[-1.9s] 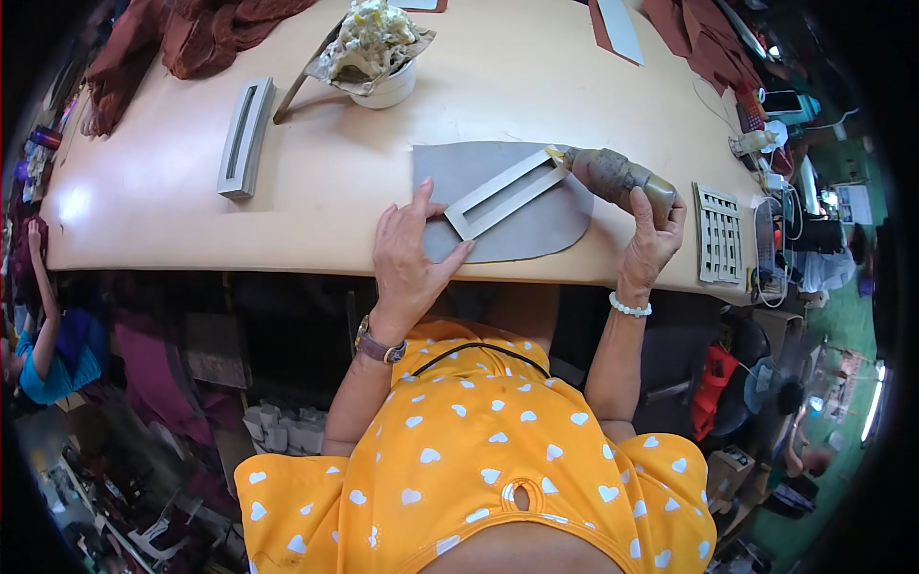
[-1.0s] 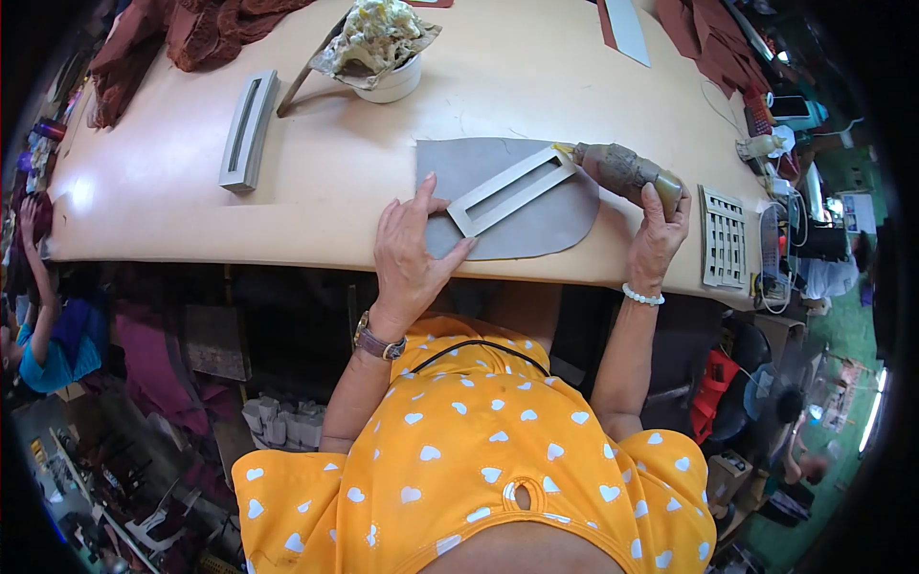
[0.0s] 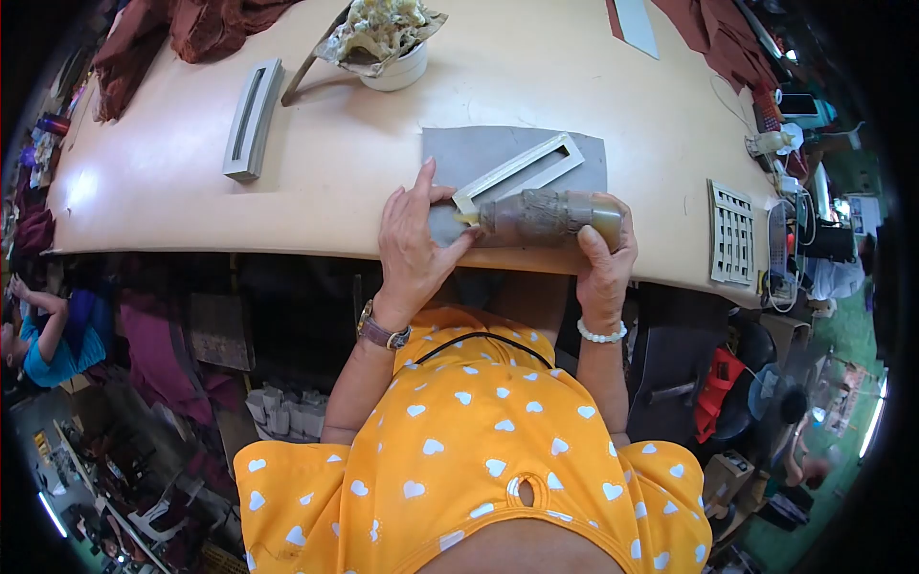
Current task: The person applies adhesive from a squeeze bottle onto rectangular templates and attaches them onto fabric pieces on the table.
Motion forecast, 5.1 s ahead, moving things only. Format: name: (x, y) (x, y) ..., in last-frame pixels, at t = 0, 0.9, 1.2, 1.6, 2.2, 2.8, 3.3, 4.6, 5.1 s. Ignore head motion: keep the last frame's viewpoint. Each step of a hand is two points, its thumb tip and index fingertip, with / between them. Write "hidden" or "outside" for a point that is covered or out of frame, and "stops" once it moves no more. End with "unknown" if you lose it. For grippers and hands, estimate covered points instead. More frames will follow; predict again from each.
glue squeeze bottle with yellow nozzle: (546, 218) (618, 206) (561, 241) (641, 185) (634, 162) (634, 162) (634, 162) (634, 162) (647, 189)
grey slotted rectangular template: (518, 174) (518, 174) (518, 174) (518, 174) (518, 180) (520, 173) (602, 175) hidden hidden
left hand: (471, 230)/(430, 159) (469, 229)/(436, 161) (456, 214)/(433, 163) (448, 210)/(433, 164) (454, 215)/(435, 161) (454, 215)/(436, 161) (455, 214)/(436, 163) (474, 232)/(440, 165) (469, 229)/(439, 163)
right hand: (582, 229)/(601, 198) (638, 222)/(655, 212) (585, 255)/(611, 234) (668, 226)/(659, 205) (580, 161)/(584, 149) (588, 150)/(586, 134) (673, 158)/(662, 153) (630, 190)/(670, 171) (669, 202)/(690, 192)

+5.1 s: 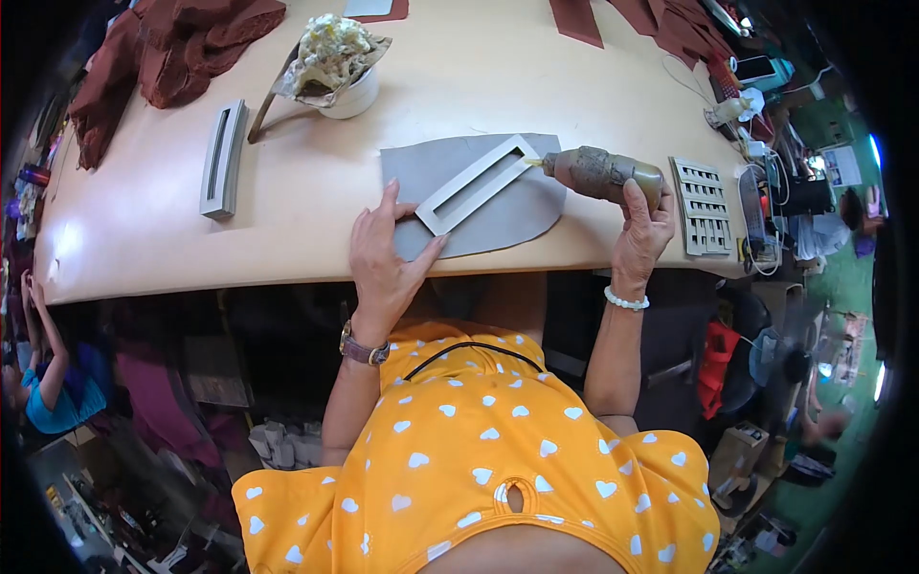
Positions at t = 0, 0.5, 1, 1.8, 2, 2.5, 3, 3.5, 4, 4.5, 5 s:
glue squeeze bottle with yellow nozzle: (602, 174) (588, 159) (589, 158) (498, 221) (566, 201) (605, 182) (544, 223) (598, 190) (601, 171) stops
grey slotted rectangular template: (478, 185) (478, 185) (478, 185) (478, 185) (478, 185) (478, 185) (478, 185) (478, 185) (478, 185) (477, 180) (600, 168)
left hand: (434, 240)/(395, 180) (438, 240)/(392, 178) (438, 240)/(392, 179) (436, 239)/(387, 177) (437, 238)/(387, 178) (437, 238)/(389, 178) (413, 223)/(388, 180) (412, 221)/(389, 180) (420, 227)/(392, 178) stops
right hand: (627, 183)/(648, 170) (615, 162)/(634, 161) (610, 160)/(634, 156) (528, 227)/(555, 200) (601, 207)/(613, 194) (629, 191)/(645, 186) (568, 234)/(596, 215) (635, 211)/(618, 195) (567, 167)/(569, 149) (540, 149)/(537, 135) (672, 156)/(661, 149)

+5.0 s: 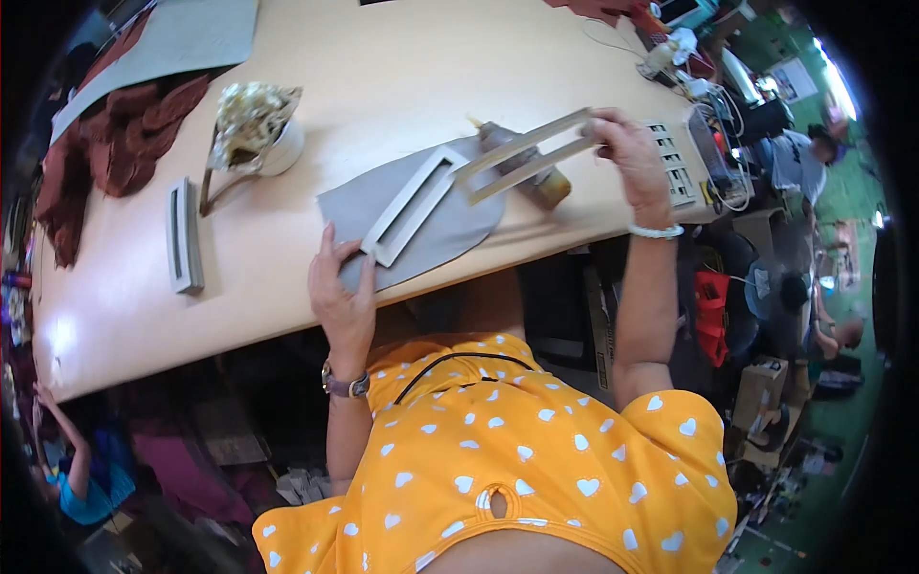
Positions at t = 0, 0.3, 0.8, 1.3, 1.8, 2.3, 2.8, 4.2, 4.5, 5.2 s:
glue squeeze bottle with yellow nozzle: (523, 162) (523, 162) (523, 162) (521, 160) (520, 152) (510, 152) (493, 166) (541, 170) (537, 170) (461, 256)
grey slotted rectangular template: (527, 155) (674, 182) (665, 197) hidden hidden hidden hidden hidden hidden hidden
left hand: (367, 259)/(331, 223) (367, 259)/(331, 225) (366, 258)/(332, 226) (381, 268)/(329, 225) stops
right hand: (597, 122)/(585, 118) (711, 160)/(707, 163) (704, 173)/(707, 168) (525, 185)/(561, 152) (550, 156)/(566, 144) (530, 156)/(555, 139) (516, 173)/(537, 146) (556, 177)/(580, 158) (556, 178)/(576, 159) (483, 261)/(503, 228)

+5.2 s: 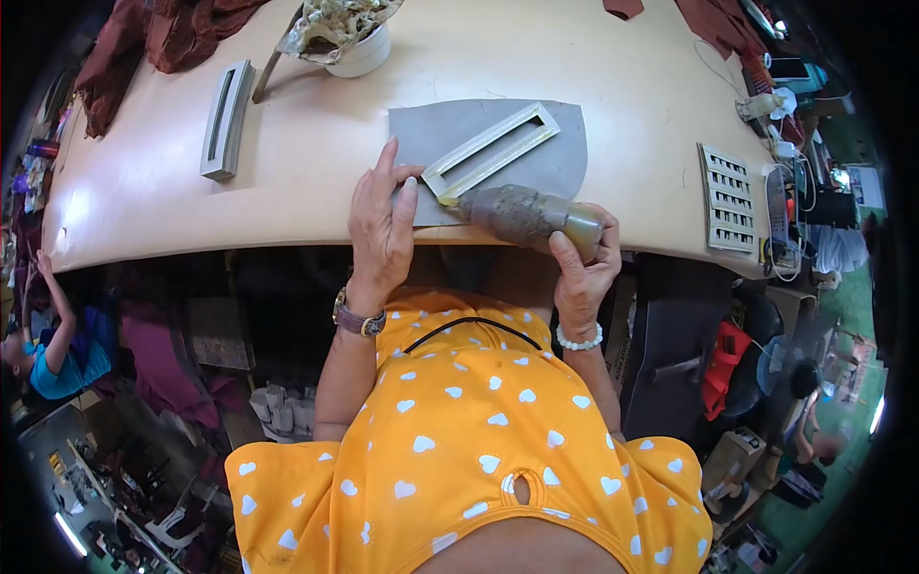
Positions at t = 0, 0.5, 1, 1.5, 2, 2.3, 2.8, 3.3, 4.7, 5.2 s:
glue squeeze bottle with yellow nozzle: (528, 220) (620, 134) (610, 126) (610, 126) (610, 126) (610, 126) (610, 126) (610, 126) (635, 130) (613, 141)
grey slotted rectangular template: (491, 152) (491, 152) (491, 152) (490, 144) (489, 146) (490, 147) (500, 145) (728, 240) hidden hidden
left hand: (411, 186)/(395, 142) (422, 191)/(394, 138) (425, 193)/(396, 140) (424, 193)/(399, 138) (427, 192)/(400, 139) (426, 193)/(399, 140) (424, 192)/(399, 139) (426, 191)/(402, 143) (438, 207)/(403, 142) (443, 207)/(403, 141)
right hand: (552, 232)/(582, 207) (658, 156)/(661, 160) (564, 121)/(565, 89) (560, 117)/(569, 74) (558, 115)/(561, 82) (561, 120)/(558, 85) (574, 111)/(572, 86) (765, 242)/(771, 238) (642, 154)/(679, 137) (626, 150)/(660, 136)

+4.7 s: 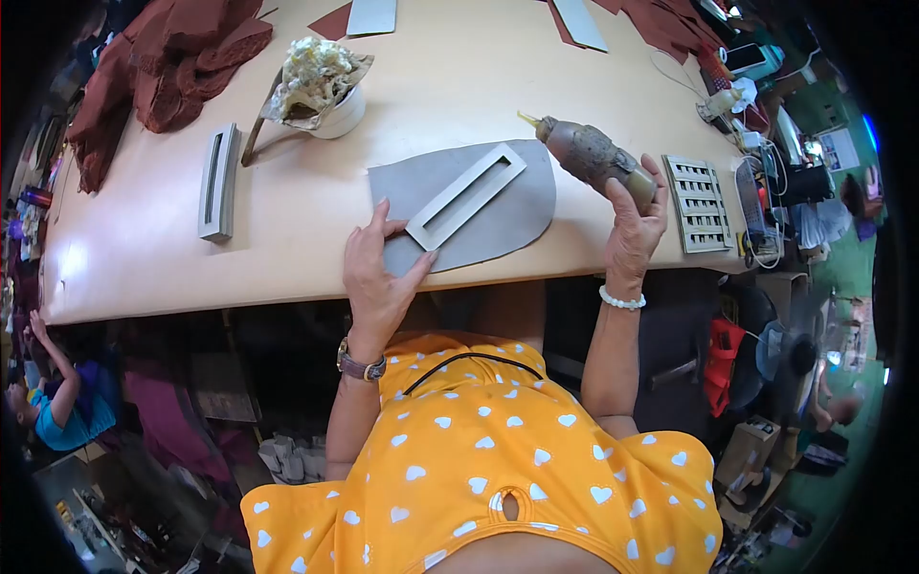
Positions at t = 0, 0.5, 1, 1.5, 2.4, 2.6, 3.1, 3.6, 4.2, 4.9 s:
glue squeeze bottle with yellow nozzle: (596, 159) (576, 173) (573, 168) (537, 193) (594, 193) (592, 192) (564, 209) (506, 262) (363, 105) (398, 106)
left hand: (423, 256)/(386, 200) (428, 256)/(385, 199) (425, 255)/(386, 198) (426, 255)/(384, 199) (424, 253)/(373, 195) (424, 254)/(373, 195) (426, 253)/(376, 195) (391, 239)/(373, 199) (328, 128)/(260, 93) (327, 118)/(274, 82)
right hand: (604, 181)/(638, 158) (589, 180)/(620, 160) (583, 180)/(614, 157) (551, 210)/(581, 175) (616, 205)/(637, 186) (611, 202)/(632, 182) (582, 222)/(607, 196) (539, 265)/(551, 231) (376, 138)/(383, 75) (419, 87)/(409, 94)

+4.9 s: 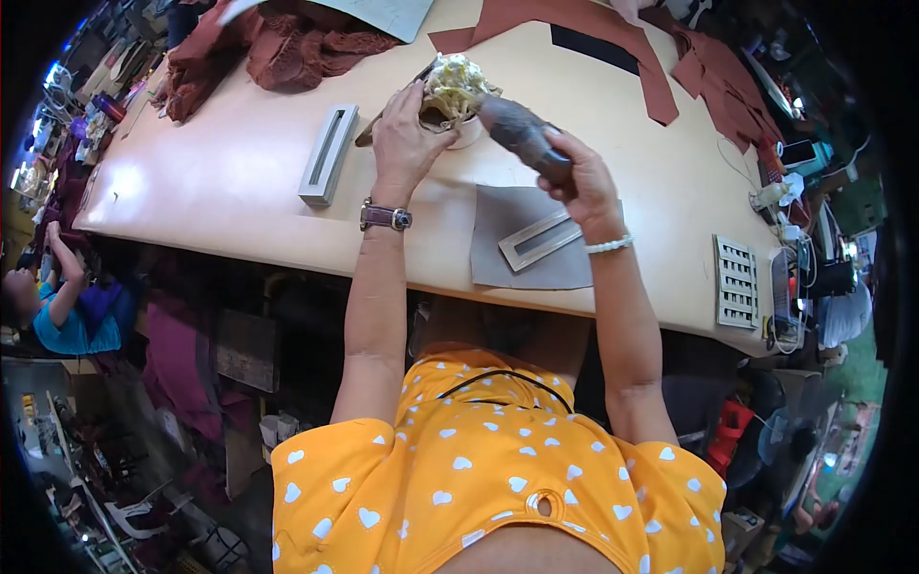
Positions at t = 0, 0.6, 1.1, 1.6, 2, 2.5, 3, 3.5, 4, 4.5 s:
glue squeeze bottle with yellow nozzle: (526, 141) (614, 186) (496, 139) (557, 171) (653, 229) (656, 236) stops
grey slotted rectangular template: (549, 237) (549, 237) (549, 237) (549, 237) (549, 237) (549, 237) (551, 232) (552, 230) (712, 221) (752, 287)
left hand: (455, 130)/(418, 82) (458, 157)/(398, 95) (448, 135)/(412, 100) (441, 141)/(400, 94) (509, 261)/(486, 195) (517, 271)/(501, 209) stops
right hand: (548, 131)/(534, 133) (637, 210)/(629, 179) (508, 175)/(505, 135) (561, 205)/(579, 163) (648, 249)/(670, 233) (606, 217)/(603, 205) (606, 212)/(603, 209) (607, 206)/(604, 204) (733, 278)/(736, 270) (751, 327)/(757, 322)

